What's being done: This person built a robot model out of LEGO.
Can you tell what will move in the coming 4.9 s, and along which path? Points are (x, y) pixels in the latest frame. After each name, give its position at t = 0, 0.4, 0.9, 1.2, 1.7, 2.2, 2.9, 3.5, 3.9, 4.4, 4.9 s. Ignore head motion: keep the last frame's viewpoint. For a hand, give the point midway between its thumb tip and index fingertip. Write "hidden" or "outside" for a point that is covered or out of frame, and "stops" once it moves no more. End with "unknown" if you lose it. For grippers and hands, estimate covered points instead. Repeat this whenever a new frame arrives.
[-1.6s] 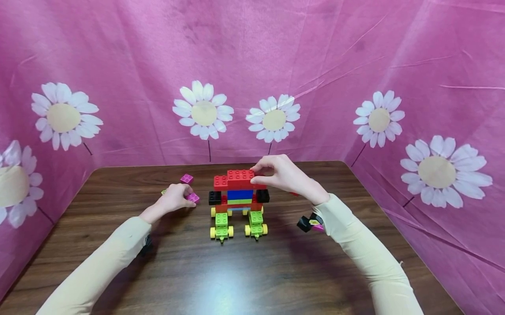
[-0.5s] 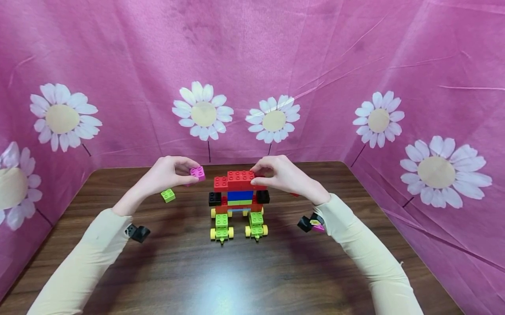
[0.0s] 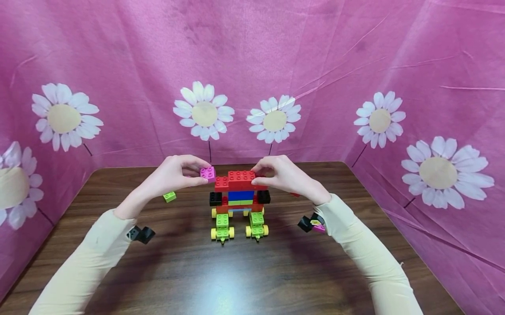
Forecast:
left hand: (211, 175) (215, 181) (217, 181) (218, 180) (219, 181) (221, 181) (220, 178) (194, 161) (190, 174) (191, 181) (189, 178)

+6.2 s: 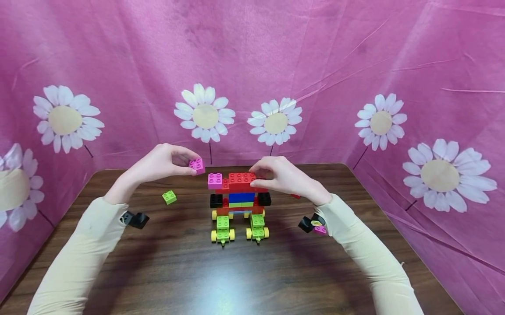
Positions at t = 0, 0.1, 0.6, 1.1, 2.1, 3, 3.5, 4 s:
pink square LEGO brick: (196, 165) (197, 166) (200, 172) (206, 176) stops
left hand: (201, 167) (202, 167) (205, 173) (210, 179) (213, 180) stops
right hand: (254, 182) (251, 181) (228, 182) (225, 185) stops

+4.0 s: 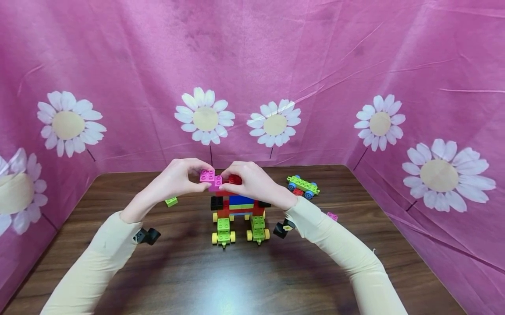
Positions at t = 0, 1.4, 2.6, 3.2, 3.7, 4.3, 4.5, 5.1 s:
pink square LEGO brick: (332, 217) (332, 217) (330, 215) (323, 196) (299, 182) (278, 176) (274, 176) (269, 180)
left hand: (213, 180) (237, 182) stops
right hand: (224, 186) (295, 174) (336, 219) (329, 198) (306, 183) (284, 178) (279, 179) (275, 181)

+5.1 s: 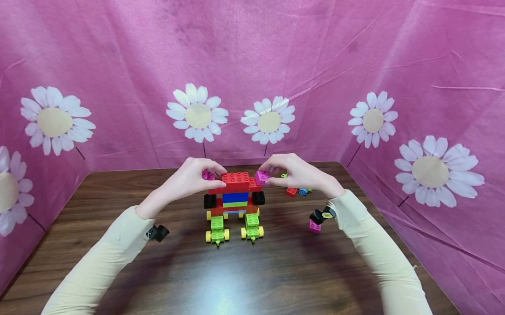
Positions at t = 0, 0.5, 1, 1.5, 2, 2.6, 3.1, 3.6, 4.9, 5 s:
pink square LEGO brick: (315, 226) (315, 226) (315, 226) (315, 226) (315, 226) (315, 226) (315, 226) (315, 226) (297, 188) (294, 184)
left hand: (230, 181) (230, 181) (230, 181) (230, 181) (230, 181) (230, 181) (230, 181) (230, 181) (258, 178) (260, 179)
right hand: (268, 179) (267, 180) (264, 180) (263, 180) (263, 180) (267, 180) (298, 191) (315, 221) (302, 192) (299, 187)

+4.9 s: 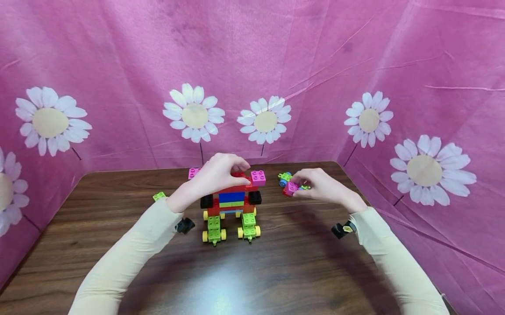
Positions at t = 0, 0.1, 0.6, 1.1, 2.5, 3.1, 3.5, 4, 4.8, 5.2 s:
pink square LEGO brick: (292, 187) (289, 184) (272, 169) (265, 171) stops
right hand: (298, 191) (294, 186) (279, 172) (271, 173) stops

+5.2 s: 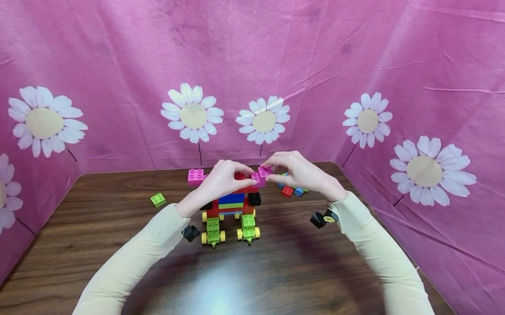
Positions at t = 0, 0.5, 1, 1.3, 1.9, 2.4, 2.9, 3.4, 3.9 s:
left hand: (260, 179) (260, 180) (254, 179) (247, 176) (225, 162) (218, 166) (223, 178) stops
right hand: (268, 176) (268, 176) (267, 174) (263, 174) (250, 179) (246, 182) (246, 182) (254, 170) (289, 165)

